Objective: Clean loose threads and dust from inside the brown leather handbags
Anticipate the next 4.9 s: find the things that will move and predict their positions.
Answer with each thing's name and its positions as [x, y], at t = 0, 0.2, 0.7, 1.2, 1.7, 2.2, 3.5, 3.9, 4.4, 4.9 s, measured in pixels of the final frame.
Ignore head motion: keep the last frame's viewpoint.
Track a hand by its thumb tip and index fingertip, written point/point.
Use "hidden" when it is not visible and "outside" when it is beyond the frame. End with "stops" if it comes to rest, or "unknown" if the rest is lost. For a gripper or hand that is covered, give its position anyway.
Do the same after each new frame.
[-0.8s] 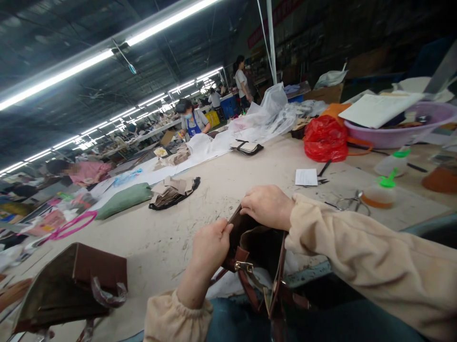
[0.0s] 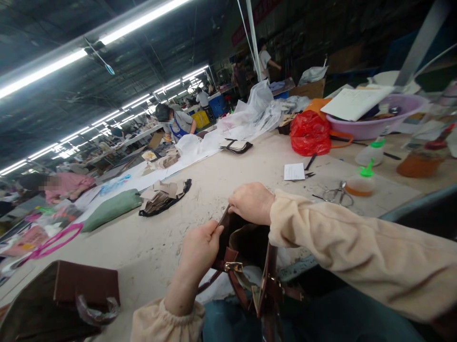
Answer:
brown leather handbag: [248, 258] [248, 259] [248, 257] [251, 251] [252, 252] [252, 251] hidden [253, 250] [236, 252] [230, 269]
left hand: [220, 228]/[216, 241] [219, 228]/[215, 240] [226, 237]/[224, 236] [228, 211]/[226, 222] [230, 211]/[228, 223] [236, 216]/[236, 217] unknown
right hand: [230, 208]/[236, 207] [230, 208]/[234, 205] [229, 209]/[232, 209] [242, 202]/[241, 196] [242, 196]/[240, 196] [242, 195]/[241, 196] [311, 301]/[292, 279] outside/[278, 294] [274, 299]/[264, 261] [288, 221]/[274, 200]

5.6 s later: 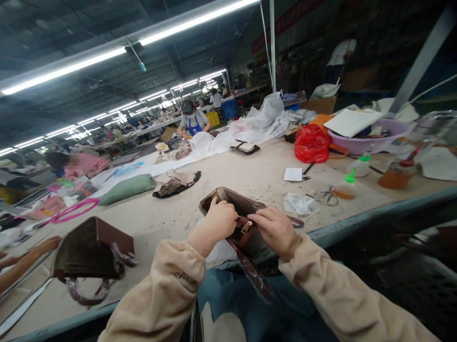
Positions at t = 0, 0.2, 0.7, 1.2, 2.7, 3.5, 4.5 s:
brown leather handbag: [239, 223] [240, 220] [243, 218] [242, 210] [240, 208] [239, 209] [239, 212]
left hand: [237, 221]/[234, 222] [235, 211]/[232, 215] [245, 213]/[240, 214] [243, 196]/[239, 200] [241, 190]/[237, 197] [243, 193]/[239, 199] [239, 189]/[235, 196]
right hand: [258, 220]/[248, 217] [270, 234]/[260, 238] [257, 209]/[258, 197] [257, 192]/[255, 189] [256, 193]/[255, 189] [254, 190]/[253, 193] [254, 190]/[256, 195]

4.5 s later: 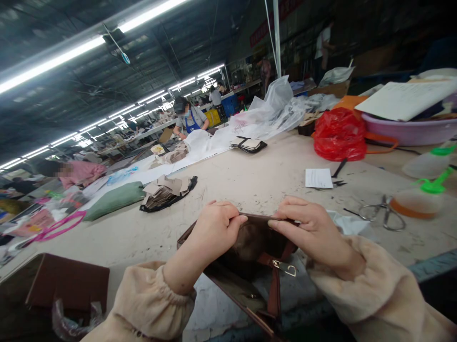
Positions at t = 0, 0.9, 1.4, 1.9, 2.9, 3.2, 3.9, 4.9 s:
brown leather handbag: [246, 266] [246, 271] [246, 274] [246, 271] [263, 266] [259, 266] [259, 262] [260, 270]
left hand: [245, 217]/[238, 229] [246, 217]/[237, 229] [246, 218]/[238, 231] [248, 236]/[238, 234] [249, 216]/[238, 228] [247, 218]/[236, 229] [247, 216]/[236, 228] [240, 226]/[232, 230]
right hand: [273, 220]/[276, 231] [260, 221]/[263, 230] [258, 228]/[264, 227] [253, 220]/[256, 226] [279, 221]/[286, 228] [276, 221]/[284, 229] [274, 222]/[278, 226] [268, 222]/[282, 228]

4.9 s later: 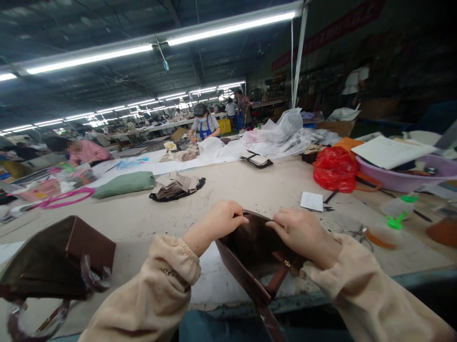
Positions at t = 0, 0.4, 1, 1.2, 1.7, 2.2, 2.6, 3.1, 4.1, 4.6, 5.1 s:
brown leather handbag: [258, 255] [264, 258] [259, 258] [260, 257] [263, 263] [272, 270] [271, 268] [274, 265] [276, 264] stops
left hand: [249, 221]/[242, 224] [253, 218]/[245, 221] [248, 216]/[243, 220] [248, 215]/[243, 218] [243, 221]/[244, 209] [246, 227]/[243, 219] [245, 225]/[243, 223] [246, 224]/[245, 223] [240, 219]/[241, 223] [244, 222]/[243, 226] [254, 230]/[248, 226]
right hand: [270, 222]/[279, 229] [276, 228]/[287, 236] [265, 231]/[272, 231] [258, 223]/[265, 225] [259, 223]/[269, 230] [266, 228]/[276, 239] [266, 227]/[277, 238] [269, 223]/[279, 234] [259, 219]/[269, 225] [260, 214]/[269, 223] [262, 213]/[268, 222]

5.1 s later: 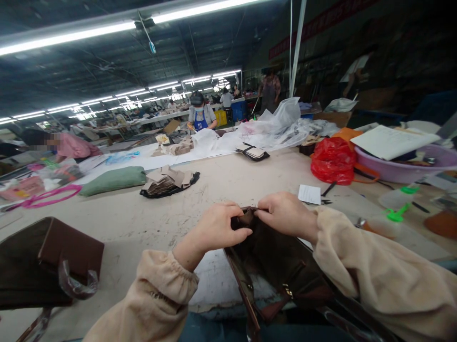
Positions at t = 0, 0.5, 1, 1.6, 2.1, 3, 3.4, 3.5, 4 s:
brown leather handbag: [276, 266] [275, 267] [277, 265] [276, 264] [275, 265] [277, 265] [277, 269] [275, 269] [259, 264]
left hand: [250, 230]/[243, 225] [244, 215]/[238, 225] [244, 213]/[239, 222] [246, 216]/[240, 223] [238, 214]/[237, 216] [238, 212]/[236, 219] [243, 226]/[234, 202] [240, 229]/[225, 197] [220, 227]/[218, 211]
right hand: [258, 211]/[265, 219] [255, 212]/[264, 221] [250, 216]/[248, 215] [251, 211]/[253, 215] [250, 210]/[256, 216] [249, 216]/[244, 212] [251, 209]/[249, 212] [250, 208]/[251, 213] [245, 210]/[247, 215]

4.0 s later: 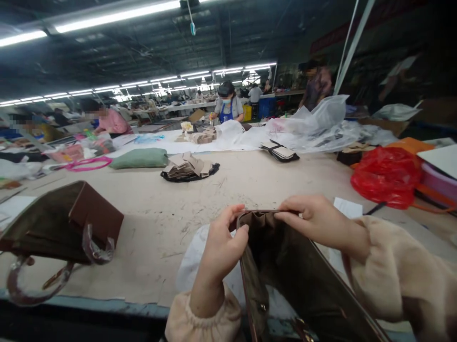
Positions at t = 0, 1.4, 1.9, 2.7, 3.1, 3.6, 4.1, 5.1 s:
brown leather handbag: [293, 283] [295, 294] [295, 294] [296, 300] [297, 303] [298, 302] [296, 297] [293, 293]
left hand: [246, 226]/[245, 207] [244, 231]/[250, 221] [246, 232]/[252, 224] [250, 216]/[250, 217] [251, 216]/[252, 217] [251, 213]/[250, 220] [251, 212]/[247, 222] [253, 209]/[248, 220]
right hand: [279, 213]/[280, 219] [245, 215]/[244, 215] [250, 216]/[245, 211] [270, 219]/[269, 214] [270, 220]/[272, 225] [269, 213]/[274, 216] [271, 210]/[275, 216] [273, 206]/[274, 213]

